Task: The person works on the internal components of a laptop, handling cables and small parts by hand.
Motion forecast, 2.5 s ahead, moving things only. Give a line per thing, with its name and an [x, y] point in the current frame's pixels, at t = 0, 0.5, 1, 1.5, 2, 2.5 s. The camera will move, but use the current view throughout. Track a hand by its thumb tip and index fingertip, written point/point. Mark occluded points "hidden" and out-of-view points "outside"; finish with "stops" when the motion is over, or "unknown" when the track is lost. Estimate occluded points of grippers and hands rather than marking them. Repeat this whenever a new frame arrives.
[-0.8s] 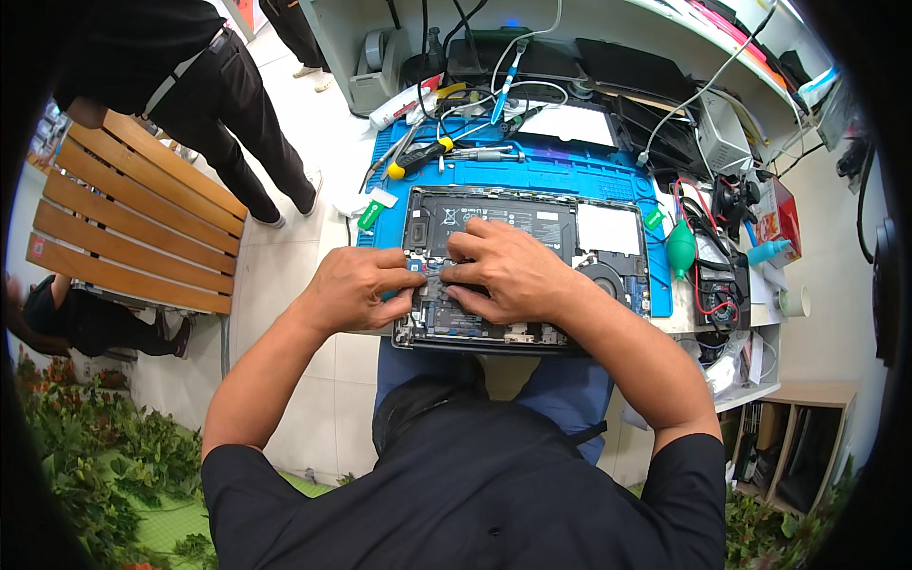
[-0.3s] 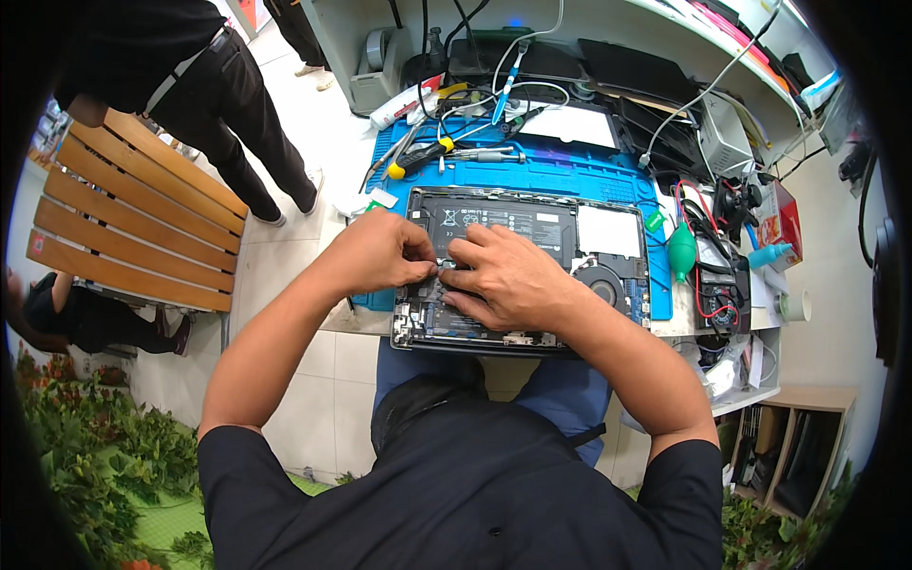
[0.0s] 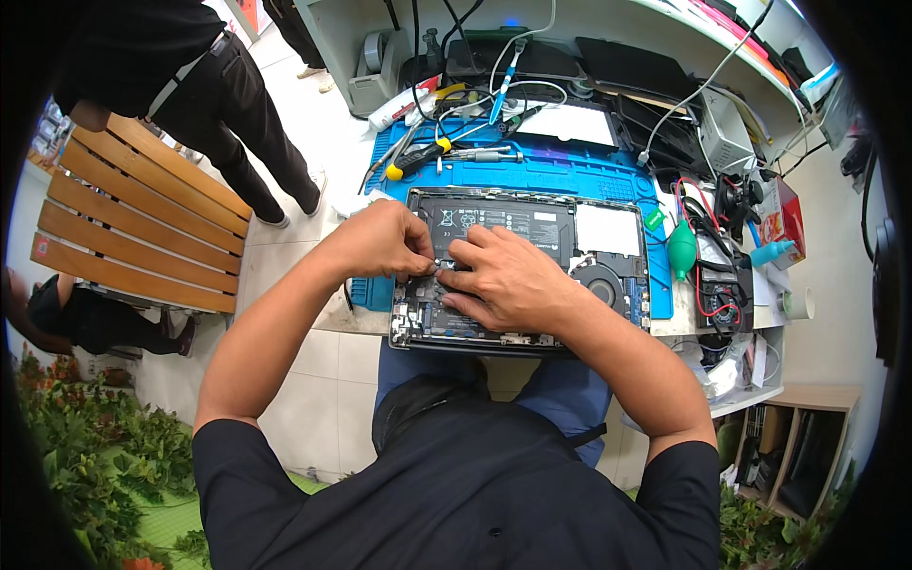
right hand: [448, 303]/[446, 277] [449, 302]/[445, 279] [451, 302]/[451, 276] [438, 337]/[438, 313] [437, 357]/[436, 308] [578, 382]/[594, 343]

